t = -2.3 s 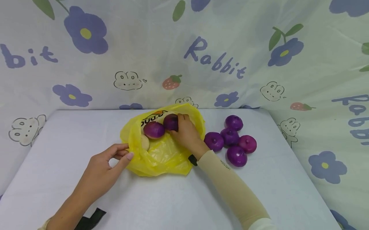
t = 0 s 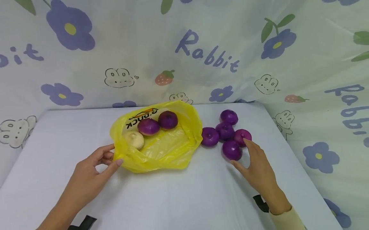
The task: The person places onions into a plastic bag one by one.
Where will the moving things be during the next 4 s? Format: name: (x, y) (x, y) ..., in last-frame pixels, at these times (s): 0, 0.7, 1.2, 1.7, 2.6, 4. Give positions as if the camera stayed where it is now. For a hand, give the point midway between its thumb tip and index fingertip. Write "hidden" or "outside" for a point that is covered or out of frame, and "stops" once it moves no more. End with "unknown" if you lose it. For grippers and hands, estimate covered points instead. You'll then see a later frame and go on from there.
purple onion: (232, 151) (232, 150) (232, 151) (231, 151) (212, 144) (181, 132)
right hand: (232, 152) (229, 152) (228, 153) (226, 153) (206, 147) (173, 133)

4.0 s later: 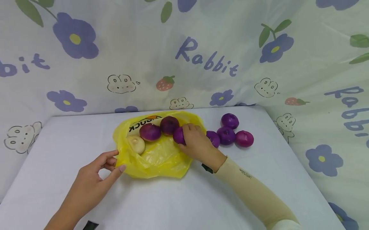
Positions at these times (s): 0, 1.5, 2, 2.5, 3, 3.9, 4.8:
right hand: (174, 137) (171, 133) (172, 133) (173, 135) (184, 138) (202, 143) (200, 142)

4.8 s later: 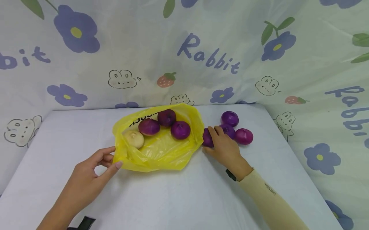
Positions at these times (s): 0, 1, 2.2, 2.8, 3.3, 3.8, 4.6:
purple onion: (210, 137) (210, 138) (209, 139) (190, 141) (172, 137) (162, 134) (161, 136)
right hand: (200, 139) (201, 139) (202, 141) (184, 143) (166, 138) (156, 136) (155, 137)

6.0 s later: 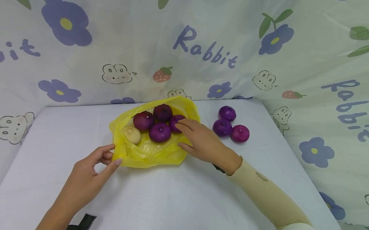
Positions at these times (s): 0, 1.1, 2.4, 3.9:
right hand: (171, 136) (221, 130) (234, 133) (239, 129)

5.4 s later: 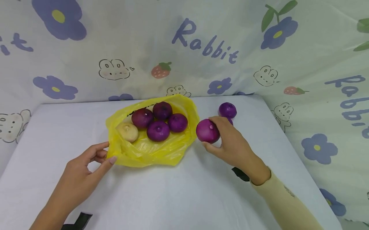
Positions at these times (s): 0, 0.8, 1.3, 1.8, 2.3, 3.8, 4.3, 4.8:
magenta onion: (208, 131) (158, 136) (142, 142) (137, 143) stops
right hand: (200, 133) (151, 139) (133, 144) (128, 147) (127, 144) (149, 143) (180, 138) (203, 133)

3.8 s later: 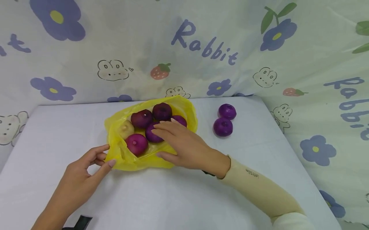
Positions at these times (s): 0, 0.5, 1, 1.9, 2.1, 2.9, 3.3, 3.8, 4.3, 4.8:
right hand: (149, 144) (180, 140) (203, 134) (214, 127) (215, 126) (214, 127) (215, 127) (215, 127) (216, 127) (213, 129)

